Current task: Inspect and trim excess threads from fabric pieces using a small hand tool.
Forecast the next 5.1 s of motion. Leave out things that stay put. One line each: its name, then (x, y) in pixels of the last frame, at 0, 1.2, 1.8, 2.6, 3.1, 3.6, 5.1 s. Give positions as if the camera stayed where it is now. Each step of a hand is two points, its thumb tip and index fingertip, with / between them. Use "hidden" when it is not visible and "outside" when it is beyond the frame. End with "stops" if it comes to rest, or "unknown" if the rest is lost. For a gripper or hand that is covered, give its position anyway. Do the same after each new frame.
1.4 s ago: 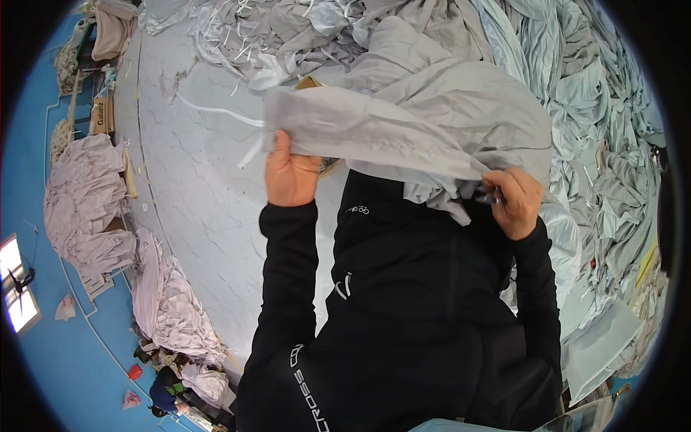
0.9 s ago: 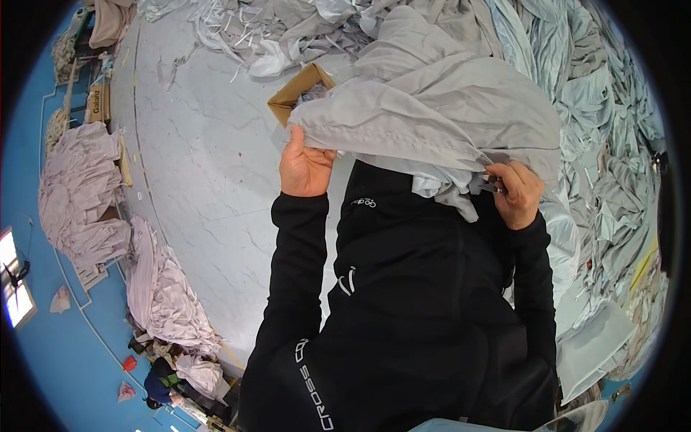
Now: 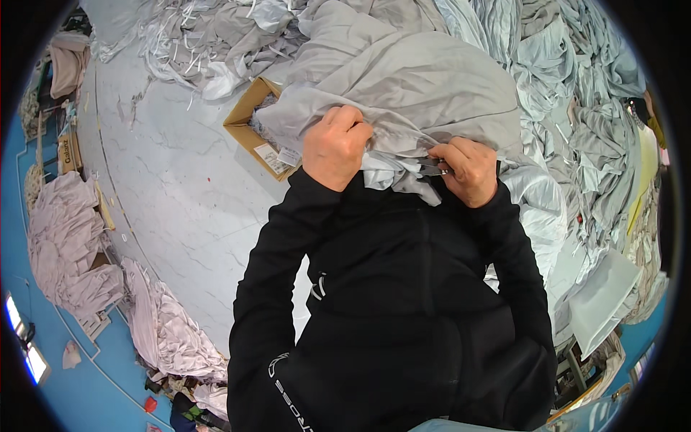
large grey fabric sheet: (405, 92) (402, 92) (392, 91) (385, 111) (399, 103) (391, 94) (448, 89)
black thread snips: (436, 167) (385, 143) (393, 138) (509, 147) (518, 154) (491, 141) (478, 143)
left hand: (361, 136)/(365, 132) (366, 146)/(359, 143) (346, 147)/(342, 148) (271, 125)/(265, 120) (206, 137)/(212, 140) (190, 91)/(180, 96) (438, 142)/(433, 149)
right hand: (445, 163)/(439, 154) (393, 152)/(392, 135) (400, 148)/(398, 130) (487, 138)/(495, 125) (507, 143)/(511, 129) (473, 140)/(482, 124) (469, 148)/(474, 130)

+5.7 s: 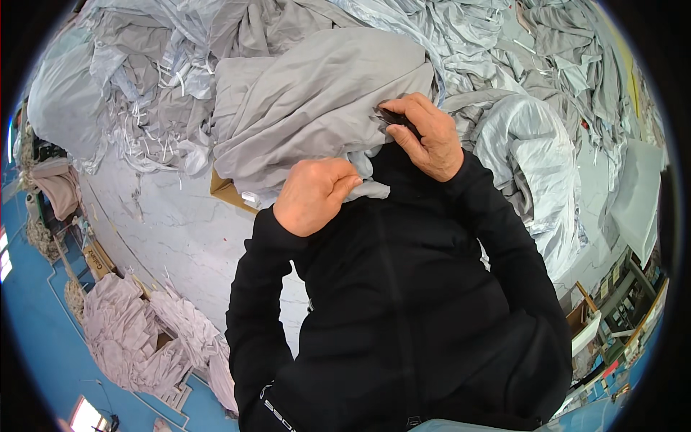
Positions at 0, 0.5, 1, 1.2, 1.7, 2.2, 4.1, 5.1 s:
large grey fabric sheet: (322, 99) (322, 99) (322, 99) (322, 99) (313, 99) (323, 96) (324, 108) (339, 102)
black thread snips: (397, 120) (401, 110) (406, 110) (405, 118) (421, 117) (418, 122) (386, 150) (471, 115)
left hand: (354, 178)/(351, 177) (359, 134)/(356, 139) (175, 225)/(179, 228) (203, 221)/(199, 219) (357, 146)/(351, 123) (377, 138)/(376, 137) unknown
right hand: (391, 127)/(389, 108) (398, 115)/(393, 98) (402, 115)/(398, 97) (389, 127)/(385, 101) (397, 122)/(400, 121) (399, 129)/(395, 124) (398, 156)/(392, 134) (449, 111)/(451, 97)

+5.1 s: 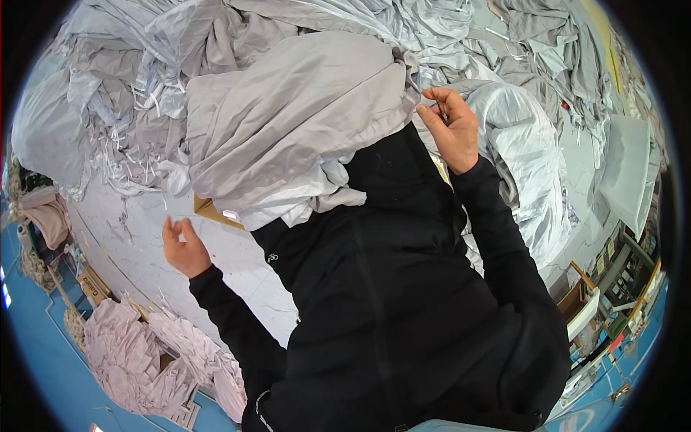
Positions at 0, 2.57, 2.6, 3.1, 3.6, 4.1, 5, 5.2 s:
large grey fabric sheet: (302, 113) (302, 101) (299, 102) (257, 122) (276, 96) (274, 101) (253, 75) (250, 74)
black thread snips: (442, 110) (482, 171) (483, 165) (406, 68) (377, 134) (398, 152) (238, 103) (233, 108)
left hand: (182, 225)/(169, 223) (196, 180)/(195, 170) (190, 182)/(189, 171) (100, 217)/(96, 212) (173, 157)/(171, 150) (164, 166)/(164, 160) (218, 127)/(224, 135) (219, 131)/(226, 131)
right hand: (418, 109)/(420, 94) (468, 172)/(480, 175) (467, 167)/(476, 168) (375, 78)/(378, 75) (372, 133)/(364, 116) (392, 148)/(388, 134) (228, 130)/(226, 117) (225, 127)/(222, 114)

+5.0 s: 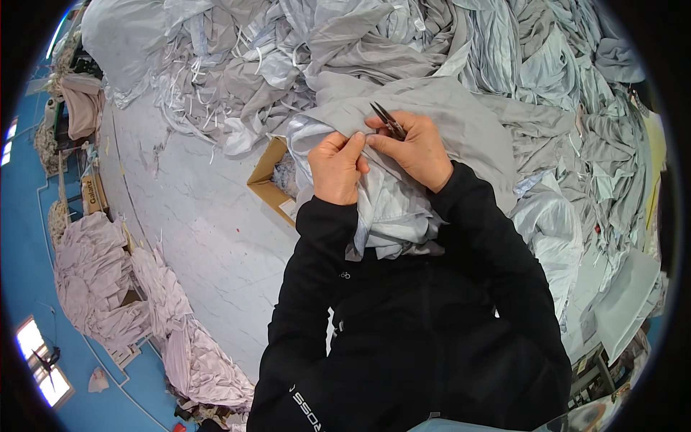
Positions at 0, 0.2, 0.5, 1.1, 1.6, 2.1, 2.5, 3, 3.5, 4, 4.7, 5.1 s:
large grey fabric sheet: (416, 108) (415, 106) (412, 105) (418, 107) (414, 109) (414, 109) (411, 127) (433, 143) (452, 158) (443, 153) (482, 156) (470, 147)
black thread snips: (391, 123) (385, 126) (397, 118) (406, 126) (383, 140) (377, 135) (457, 138) (472, 235) (470, 228) (483, 228) (527, 258) (480, 242)
left hand: (361, 133)/(363, 143) (361, 137)/(367, 141) (357, 138)/(362, 145) (367, 136)/(364, 127) (341, 133)/(337, 139) (332, 140)/(330, 147) (243, 196)/(239, 194) (380, 173)/(400, 155) (368, 168)/(380, 158) (424, 203)/(411, 192) (373, 72)/(357, 65) (405, 132)/(393, 132)
right hand: (371, 142)/(370, 127) (370, 138)/(371, 123) (381, 130)/(386, 133) (385, 135)/(386, 140) (386, 152)/(384, 129) (382, 143)/(383, 129) (455, 150)/(455, 137) (463, 227)/(473, 212) (473, 225)/(473, 208) (479, 226)/(488, 213) (532, 241)/(534, 239) (484, 238)/(484, 232)

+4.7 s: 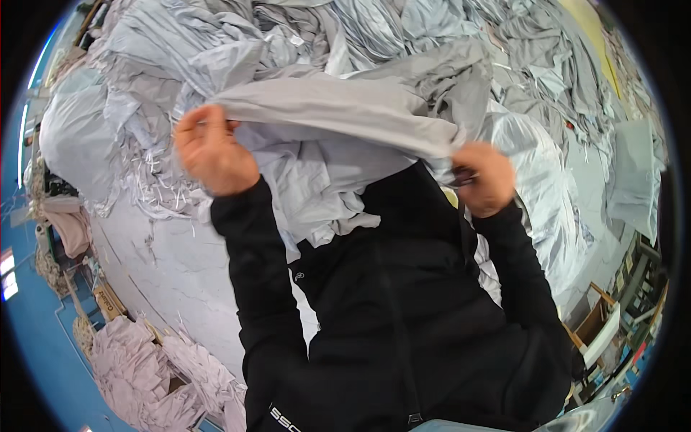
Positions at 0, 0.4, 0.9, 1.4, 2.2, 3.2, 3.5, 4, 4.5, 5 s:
large grey fabric sheet: (340, 113) (355, 114) (340, 108) (335, 110) (328, 108) (335, 112) (335, 112) (334, 109) (333, 106) (324, 103)
black thread snips: (462, 178) (415, 191) (372, 156) (381, 130) (371, 137) (357, 158) (355, 156) (372, 147) (352, 131) (368, 133)
left hand: (224, 108)/(212, 110) (290, 134)/(283, 140) (343, 145)/(348, 153) (345, 151)/(349, 159) (351, 149)/(345, 137) (342, 158)/(338, 165) (343, 158)/(339, 165) (274, 195)/(278, 199) (230, 218)/(208, 205) (344, 148)/(344, 137)
right hand: (460, 160)/(453, 154) (419, 186)/(411, 179) (369, 162)/(359, 145) (364, 143)/(367, 145) (356, 147)/(364, 150) (369, 166)/(360, 145) (367, 164)/(359, 145) (375, 155)/(372, 138) (345, 144)/(353, 128) (351, 139)/(356, 138)

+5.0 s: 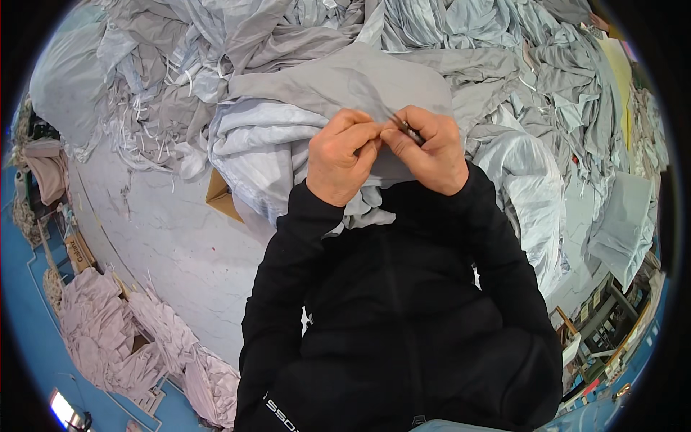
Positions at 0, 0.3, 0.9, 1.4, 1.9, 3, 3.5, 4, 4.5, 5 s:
black thread snips: (408, 131) (401, 131) (413, 142) (416, 140) (398, 145) (390, 146) (405, 137) (417, 136) (423, 126) (413, 132)
left hand: (376, 139)/(380, 128) (359, 135)/(355, 138) (367, 133)/(358, 134) (376, 137)/(364, 131) (370, 143)/(362, 146) (374, 149)/(364, 150) (341, 134)/(329, 135) (304, 110)/(296, 117) (291, 125)/(272, 110) (288, 134)/(281, 141)
right hand: (388, 132)/(392, 132) (392, 139)/(396, 118) (410, 151)/(412, 125) (413, 148)/(415, 123) (404, 155)/(404, 130) (402, 156)/(400, 134) (406, 148)/(410, 123) (406, 142)/(412, 117) (407, 128)/(411, 105) (404, 137)/(405, 115)

